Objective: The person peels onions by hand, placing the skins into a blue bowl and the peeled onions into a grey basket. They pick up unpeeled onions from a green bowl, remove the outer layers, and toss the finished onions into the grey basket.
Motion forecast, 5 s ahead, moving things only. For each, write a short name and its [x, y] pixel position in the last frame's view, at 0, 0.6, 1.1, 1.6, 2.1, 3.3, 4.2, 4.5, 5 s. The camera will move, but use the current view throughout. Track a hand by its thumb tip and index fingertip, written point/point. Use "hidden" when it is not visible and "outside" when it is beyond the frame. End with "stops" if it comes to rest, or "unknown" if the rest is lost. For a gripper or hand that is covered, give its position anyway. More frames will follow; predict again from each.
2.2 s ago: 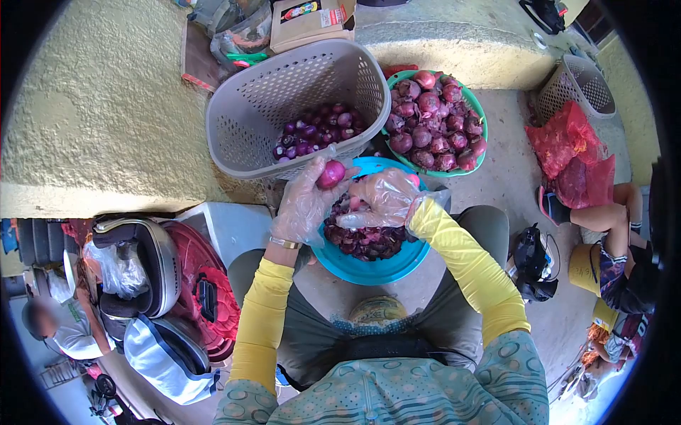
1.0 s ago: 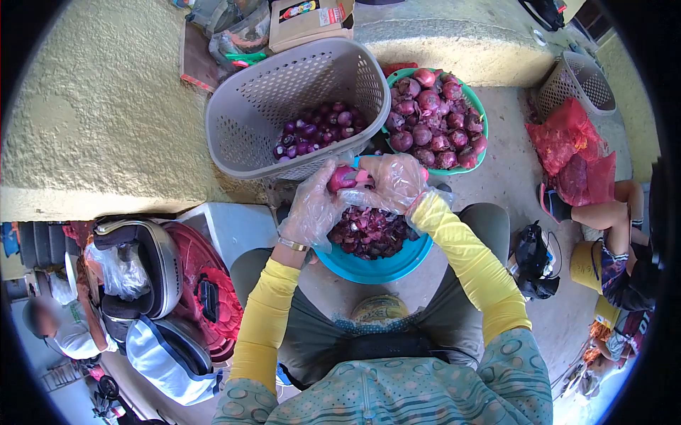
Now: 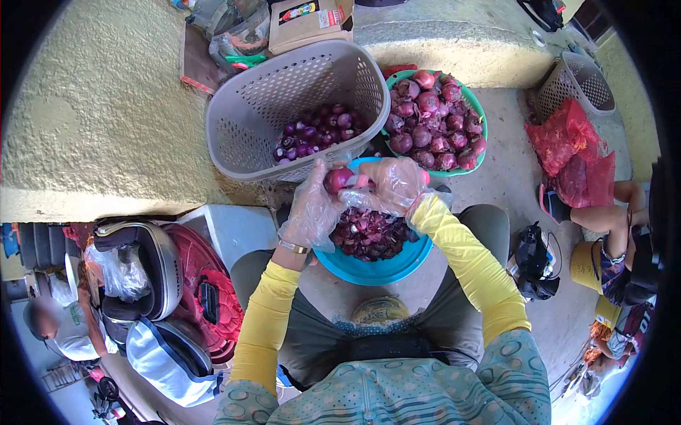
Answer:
red onion: [337, 181] [338, 179] [341, 179] [340, 179] [343, 177] [333, 174] [341, 178] [342, 175] [331, 167]
small pink-handled knife: [363, 181] [361, 175] [359, 176] [361, 169] [364, 167] [362, 187] [363, 170] [366, 170] [356, 199]
left hand: [321, 161]/[347, 162] [344, 176]/[344, 157] [333, 167]/[340, 157] [329, 166]/[338, 155] [330, 167]/[343, 153] [315, 156]/[336, 151] [334, 168]/[343, 154] [328, 164]/[344, 153] [309, 154]/[329, 143]
right hand: [348, 202]/[366, 180] [340, 193]/[362, 184] [341, 188]/[358, 189] [344, 185]/[364, 176] [351, 174]/[360, 178] [345, 219]/[363, 190] [346, 177]/[361, 179] [349, 174]/[361, 184] [343, 221]/[361, 202]

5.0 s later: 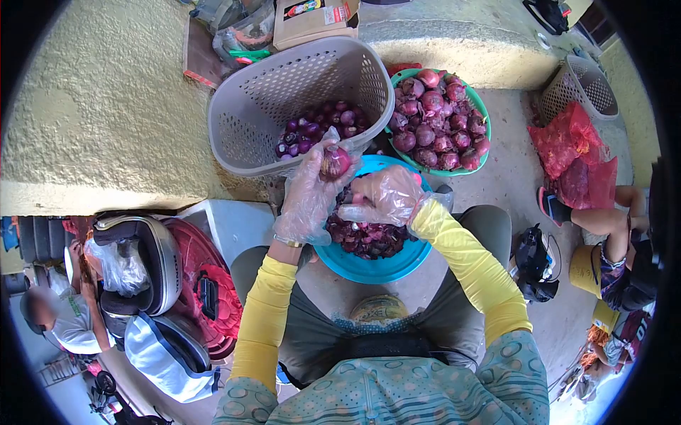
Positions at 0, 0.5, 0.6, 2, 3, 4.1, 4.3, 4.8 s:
red onion: [334, 164] [347, 173] [346, 174] [345, 172] [344, 174] [338, 172] [343, 173] [344, 175]
small pink-handled knife: [359, 197] [368, 170] [368, 171] [365, 175] [366, 169] [362, 189] [366, 166] [366, 172]
left hand: [313, 150]/[333, 140] [334, 159]/[353, 148] [330, 157]/[351, 151] [327, 157]/[348, 152] [330, 157]/[348, 153] [324, 153]/[343, 148] [327, 154]/[345, 149] [330, 157]/[348, 153]
right hand: [346, 218]/[363, 199] [346, 197]/[361, 159] [347, 199]/[362, 165] [350, 184]/[367, 182] [346, 190]/[372, 175] [347, 210]/[361, 188] [347, 190]/[372, 169] [352, 179]/[366, 181]

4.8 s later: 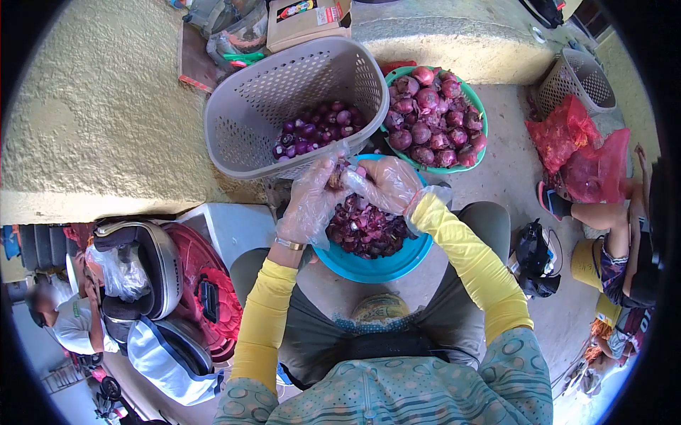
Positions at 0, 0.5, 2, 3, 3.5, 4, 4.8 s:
small pink-handled knife: [361, 172] [360, 179] [357, 180] [356, 179] [356, 181] [354, 193] [358, 177]
left hand: [325, 157]/[343, 153] [327, 158]/[346, 161] [314, 155]/[346, 169] [306, 152]/[337, 165] [311, 155]/[341, 169] [322, 160]/[342, 171] [307, 154]/[334, 164]
right hand: [346, 179]/[361, 181] [344, 193]/[358, 182] [341, 202]/[359, 179] [341, 205]/[350, 178] [341, 198]/[362, 180] [342, 209]/[349, 190] [340, 208]/[362, 181]

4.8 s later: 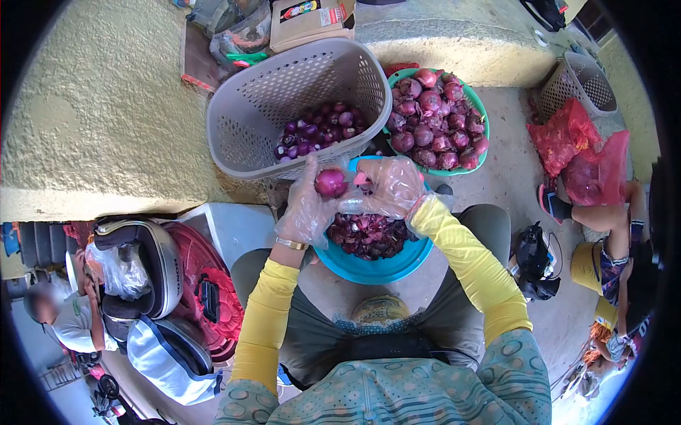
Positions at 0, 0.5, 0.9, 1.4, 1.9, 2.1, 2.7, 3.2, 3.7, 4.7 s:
small pink-handled knife: [361, 178] [358, 187] [360, 189] [360, 183] [358, 189] [359, 185] [362, 186] [359, 201] [361, 186] [363, 189]
left hand: [309, 155]/[336, 166] [326, 161]/[348, 176] [315, 156]/[346, 170] [316, 155]/[347, 172] [306, 151]/[338, 169] [317, 152]/[349, 177] [317, 155]/[348, 181] [306, 153]/[339, 163] [314, 152]/[344, 167] [318, 157]/[346, 172]
right hand: [343, 210]/[364, 183] [342, 206]/[340, 177] [349, 210]/[351, 183] [345, 198]/[361, 183] [346, 212]/[357, 191] [348, 205]/[363, 183] [348, 198]/[364, 188] [348, 220]/[353, 203] [346, 213]/[354, 185] [351, 205]/[342, 174]

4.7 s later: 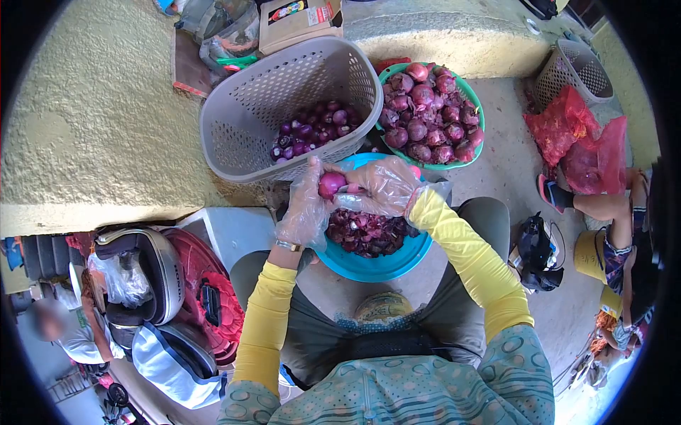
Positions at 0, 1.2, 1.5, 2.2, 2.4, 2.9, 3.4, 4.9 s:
red onion: [332, 185] [325, 180] [327, 181] [330, 178] [330, 176] [336, 175] [341, 178] [304, 142]
small pink-handled knife: [353, 188] [353, 199] [355, 196] [420, 97] [419, 108] [429, 119] stops
yellowish bucket seat: [384, 310] [384, 310] [384, 310] [384, 310] [384, 310] [379, 311] [376, 314] [389, 285]
left hand: [310, 158]/[338, 171] [302, 155]/[329, 162] [305, 155]/[333, 166] [347, 185]/[337, 164] [345, 181]/[336, 161] [349, 179]/[341, 163] [353, 184]/[350, 167] [285, 121]/[311, 127]
right hand: [344, 204]/[334, 173] [346, 218]/[343, 198] [347, 221]/[354, 196] [407, 90]/[426, 92] [409, 110]/[439, 94] [369, 304]/[378, 288] [374, 310]/[380, 306] [393, 166]/[410, 163]

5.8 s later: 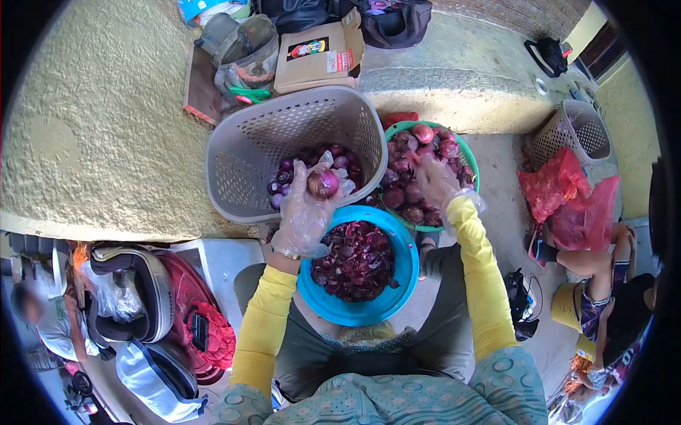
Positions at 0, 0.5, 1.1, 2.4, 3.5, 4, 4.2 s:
red onion: [322, 184] [337, 191] [346, 185] [341, 186] [342, 188] stops
small pink-handled knife: [417, 163] [372, 189] [365, 183] [365, 186] [365, 189] [358, 209] [362, 188]
left hand: [297, 164]/[326, 163] [315, 174]/[336, 169] [333, 174]/[351, 173] [346, 187]/[345, 171] [330, 177]/[341, 170] [328, 177]/[342, 176] [330, 178]/[337, 177]
right hand: [416, 171]/[418, 162] [361, 199]/[364, 193] [346, 198]/[362, 186] [351, 197]/[360, 190] [350, 199]/[360, 195] [348, 225]/[365, 209] [347, 214]/[366, 196]

